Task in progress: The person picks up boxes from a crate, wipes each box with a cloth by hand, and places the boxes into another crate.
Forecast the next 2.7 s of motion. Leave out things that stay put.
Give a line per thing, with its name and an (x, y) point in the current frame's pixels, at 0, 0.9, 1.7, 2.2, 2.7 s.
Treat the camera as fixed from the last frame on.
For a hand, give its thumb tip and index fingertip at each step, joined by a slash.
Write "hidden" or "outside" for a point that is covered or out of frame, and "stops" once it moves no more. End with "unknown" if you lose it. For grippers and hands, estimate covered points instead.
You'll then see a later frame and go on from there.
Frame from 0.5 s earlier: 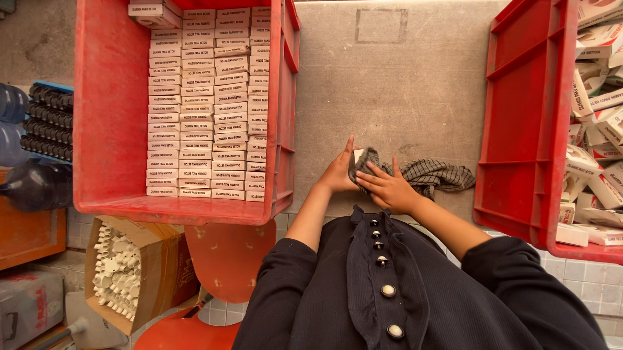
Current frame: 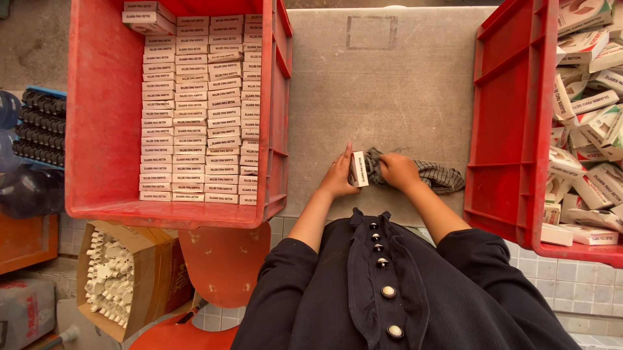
small white printed box: (359, 169) (364, 173) (205, 77) (156, 45) (156, 40)
left hand: (358, 193)/(349, 143) (374, 193)/(347, 158) (211, 119)/(155, 74) (161, 60)/(133, 43) (173, 59)/(142, 43)
right hand: (380, 162)/(374, 154) (384, 168)/(377, 172) (233, 91)/(240, 64) (175, 42)/(188, 38) (160, 50)/(179, 35)

